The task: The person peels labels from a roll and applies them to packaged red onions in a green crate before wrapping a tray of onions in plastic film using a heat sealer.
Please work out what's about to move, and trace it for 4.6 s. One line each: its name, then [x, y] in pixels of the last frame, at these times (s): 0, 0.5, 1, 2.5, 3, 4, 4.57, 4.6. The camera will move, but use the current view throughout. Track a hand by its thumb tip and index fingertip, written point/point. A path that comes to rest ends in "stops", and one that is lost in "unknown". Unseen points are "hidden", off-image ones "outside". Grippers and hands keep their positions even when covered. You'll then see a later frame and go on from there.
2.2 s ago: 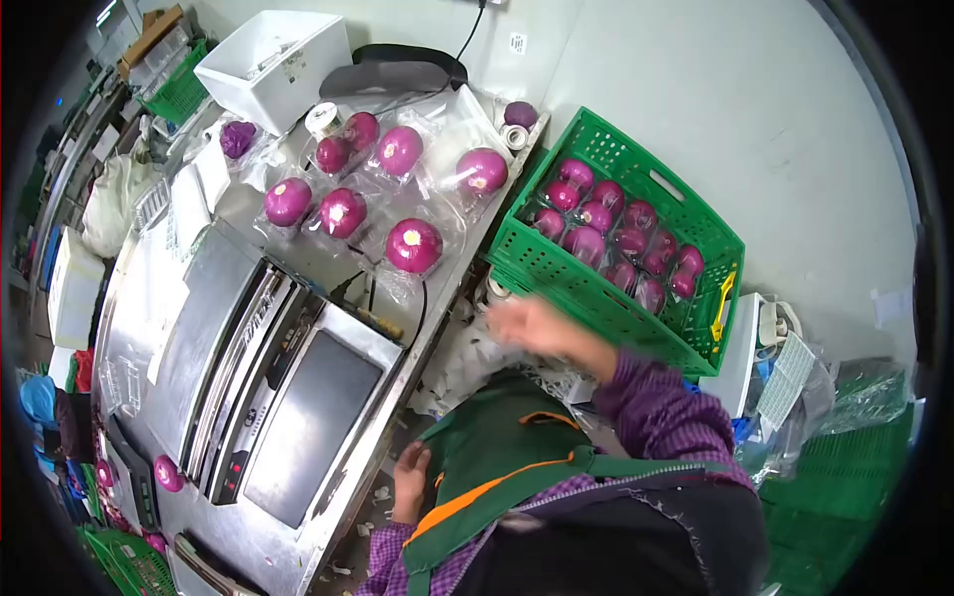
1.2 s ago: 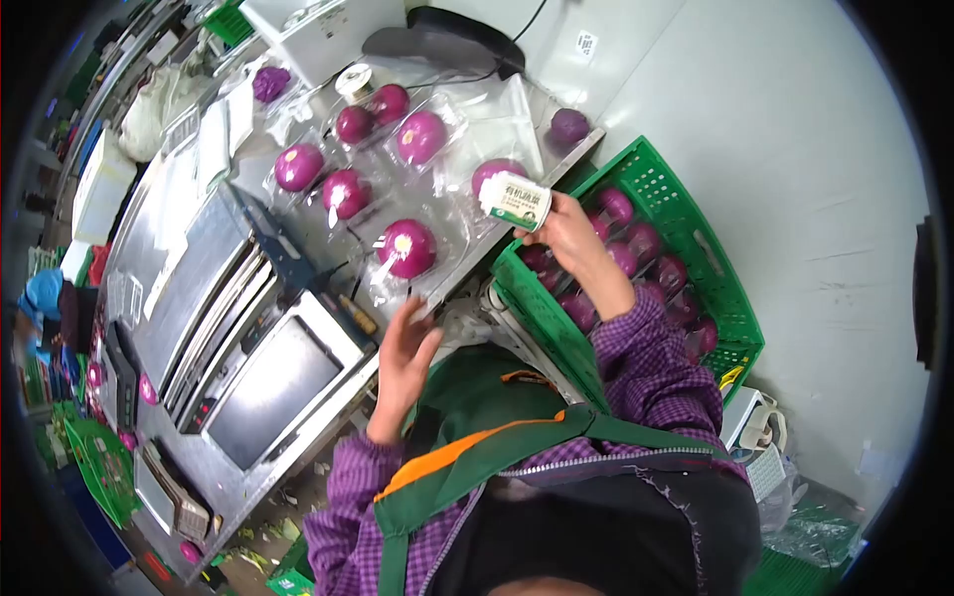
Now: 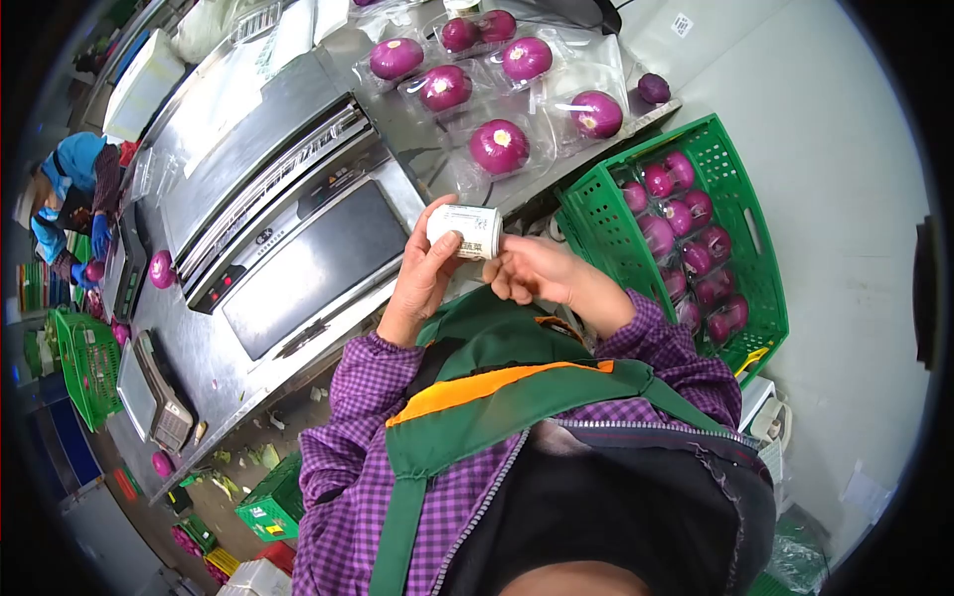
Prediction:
roll of product labels: [465, 231] [452, 249] [428, 279] [445, 275] [441, 269] [420, 259] [370, 287] [377, 295]
single green and white label: hidden hidden hidden hidden hidden [446, 284] [521, 232] [522, 229]
left hand: [455, 233]/[452, 200] [440, 253]/[442, 218] [388, 241]/[413, 232] [428, 290]/[444, 246] [428, 287]/[439, 247] [394, 258]/[416, 232] [367, 286]/[373, 261] [375, 290]/[379, 267]
right hand: [494, 239]/[485, 275] [484, 259]/[481, 220] [467, 291]/[471, 262] [473, 289]/[467, 257] [472, 284]/[474, 263] [472, 277]/[473, 269] [527, 244]/[526, 242] [530, 238]/[528, 236]

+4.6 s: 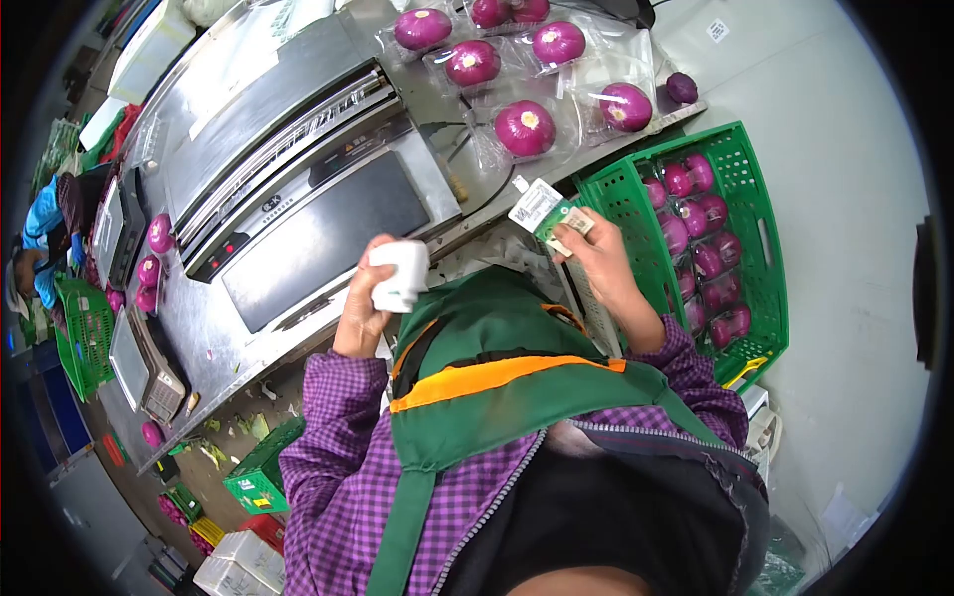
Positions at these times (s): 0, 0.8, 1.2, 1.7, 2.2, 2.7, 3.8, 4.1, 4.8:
roll of product labels: [398, 274] [474, 325] [482, 316] [483, 321] [490, 374] [524, 420] [513, 369] [493, 330] [515, 307]
single green and white label: [550, 216] [523, 296] [525, 281] [531, 275] [542, 364] [613, 395] [540, 349] [514, 311] [527, 292]
left hand: [390, 267]/[395, 243] [503, 275]/[506, 294] [503, 261]/[518, 273] [506, 268]/[515, 277] [537, 346]/[530, 361] [543, 417]/[550, 398] [510, 351]/[518, 358] [485, 314]/[488, 314] [508, 298]/[519, 303]
right hand: [558, 227]/[555, 224] [513, 258]/[514, 254] [655, 211]/[655, 209] [654, 222]/[669, 214] [533, 365]/[533, 357] [607, 413]/[616, 401] [503, 381]/[539, 353] [488, 339]/[516, 315] [516, 316]/[531, 294]

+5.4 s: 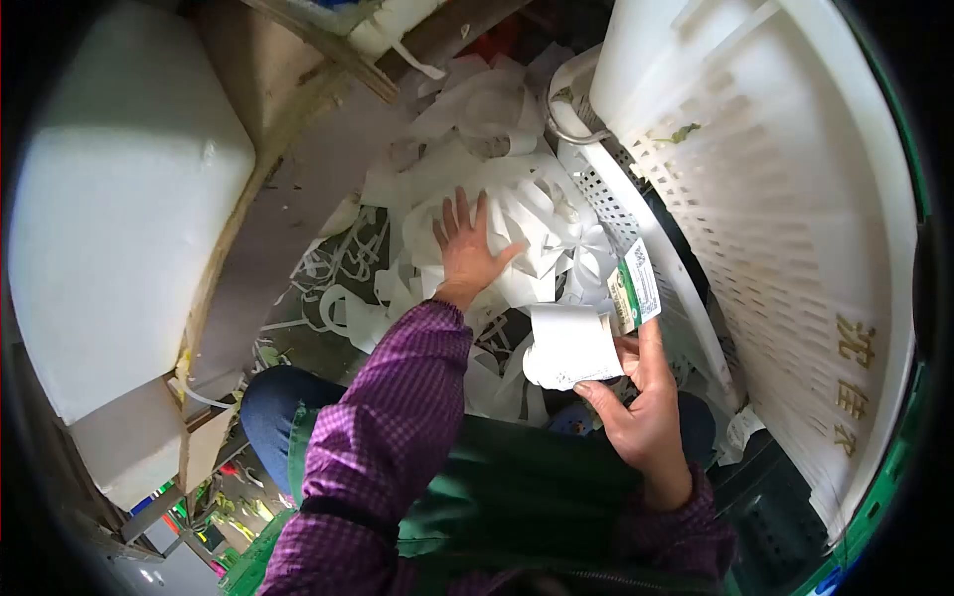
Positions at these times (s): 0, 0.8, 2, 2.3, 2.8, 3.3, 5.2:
roll of product labels: [571, 347] [581, 364] [576, 373] [571, 375] [579, 383] [580, 375] outside
single green and white label: [634, 286] [633, 314] [614, 330] [607, 330] [615, 332] [614, 323] outside
pile of white backing paper strips: [499, 246] [516, 233] [490, 241] [505, 244] [524, 229] [508, 249] [569, 312]
left hand: [515, 243]/[481, 193] [494, 156]/[436, 116] [436, 184]/[402, 162] [462, 189]/[449, 174] [538, 157]/[541, 117] [457, 173]/[440, 134] outside
right hand: [585, 384]/[642, 295] [596, 400]/[642, 315] [591, 416]/[622, 327] [584, 414]/[612, 326] [588, 415]/[622, 333] [591, 404]/[625, 324] outside

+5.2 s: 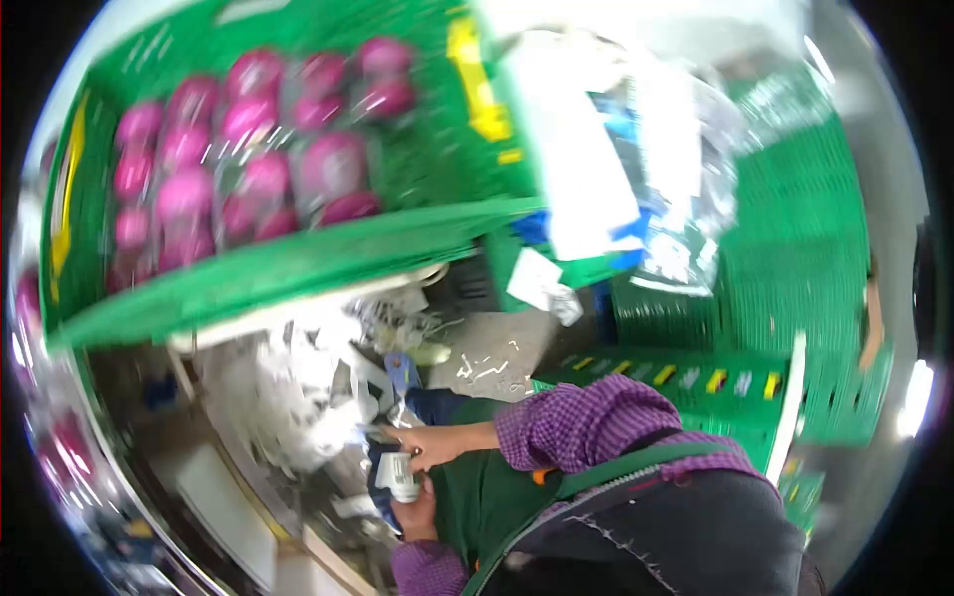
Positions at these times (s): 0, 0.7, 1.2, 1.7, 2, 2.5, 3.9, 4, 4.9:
roll of product labels: [398, 475] [553, 428] [749, 302] [738, 284] [738, 282] [732, 270] [736, 264] [740, 263] [760, 253]
single green and white label: [376, 435] [573, 378] [745, 275] [734, 269] [734, 268] [728, 254] [737, 244] [742, 244] [769, 237]
bagged stack of clear plastic trays: hidden [700, 121] [700, 121] [697, 100] [667, 63] [679, 65] [682, 75] stops
sticker sheets with clear plastic sleeve: [663, 134] [663, 134] [663, 134] [663, 134] [663, 134] [663, 134] [646, 117] [646, 116] [737, 142]
left hand: [394, 476]/[395, 462] [557, 433]/[557, 415] [752, 221]/[761, 203] [729, 109]/[738, 90] [708, 59]/[694, 38] [712, 71]/[681, 59] [661, 157]/[621, 111] [664, 145]/[615, 125] [724, 147]/[721, 134]
right hand: [412, 471]/[380, 430] [568, 441]/[572, 373] [756, 312]/[739, 280] [747, 292]/[727, 273] [747, 291]/[727, 273] [743, 277]/[720, 261] [751, 270]/[728, 251] [754, 268]/[733, 251] [774, 261]/[760, 241]

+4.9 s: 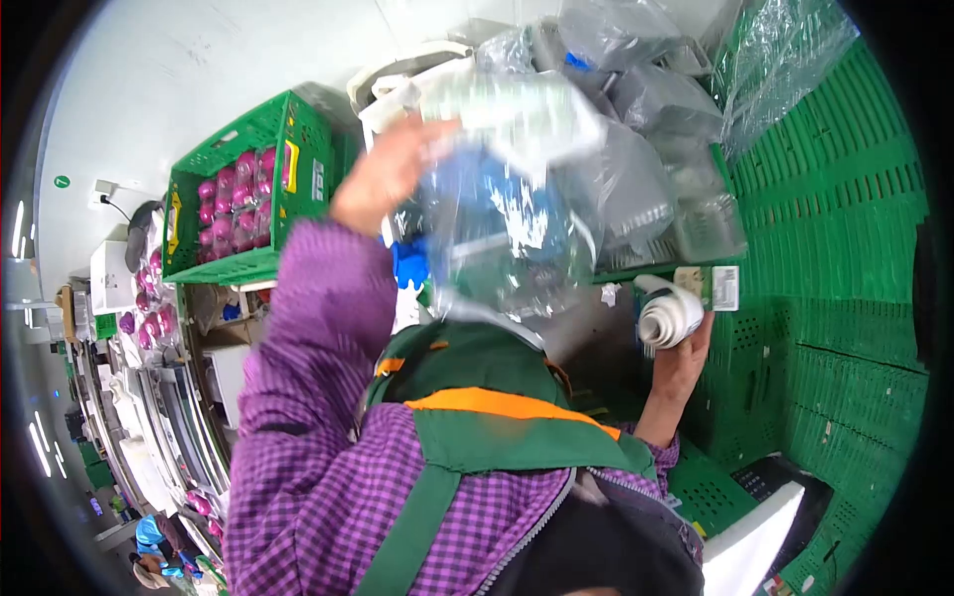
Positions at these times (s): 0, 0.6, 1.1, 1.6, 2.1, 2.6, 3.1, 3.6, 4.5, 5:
roll of product labels: [668, 316] [660, 353] [636, 357] [579, 352] [474, 348] [346, 360] [291, 388] [248, 421] [190, 359] [201, 395]
single green and white label: [707, 288] [703, 323] [672, 318] [611, 294] [492, 281] [337, 312] [278, 342] [225, 402] [166, 332] [188, 387]
sticker sheets with clear plastic sleeve: [510, 119] [647, 81] [512, 133] [534, 137] [507, 144] [507, 144] [507, 144] hidden hidden hidden
left hand: [435, 148]/[450, 128] [541, 43]/[541, 16] [457, 172]/[437, 155] [485, 175]/[457, 152] [416, 215]/[390, 184] [320, 370]/[354, 346] [279, 387]/[296, 364] [243, 418]/[249, 401] [188, 366]/[193, 348] [228, 426]/[238, 409]
right hand: [683, 337]/[701, 293] [673, 377]/[700, 325] [649, 381]/[672, 324] [584, 375]/[623, 302] [469, 363]/[514, 282] [351, 366]/[346, 314] [289, 380]/[287, 340] [243, 414]/[222, 399] [188, 358]/[172, 337] [197, 392]/[193, 386]

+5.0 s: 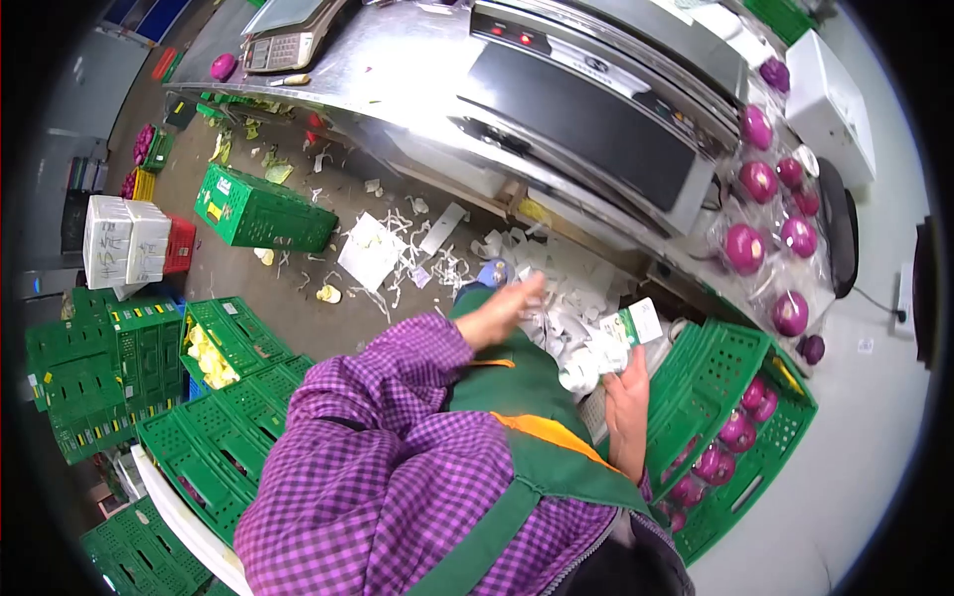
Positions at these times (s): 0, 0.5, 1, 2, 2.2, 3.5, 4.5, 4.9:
roll of product labels: [593, 362] [520, 312] [501, 330] [509, 341] [513, 347] [503, 328] [547, 301] [622, 262]
single green and white label: [632, 325] [553, 263] [527, 284] [529, 292] [534, 298] [525, 278] [578, 260] [668, 241]
white plastic storage bin: [444, 164] [449, 171] [456, 174] [434, 188] stops
clear plastic bag with tan strip: hidden hidden hidden [416, 160] [406, 157] [332, 109] [409, 85] [419, 179]
left hand: [531, 269]/[545, 288] [447, 156]/[452, 156] [452, 157]/[458, 158] [424, 177]/[399, 150] [415, 168]/[389, 142] [348, 131]/[303, 122] [396, 89]/[402, 76] [403, 171]/[413, 160]
right hand: [600, 375]/[624, 330] [531, 312]/[550, 275] [508, 333]/[530, 298] [519, 344]/[532, 304] [523, 348]/[534, 309] [515, 326]/[525, 292] [567, 302]/[575, 270] [637, 274]/[663, 244]

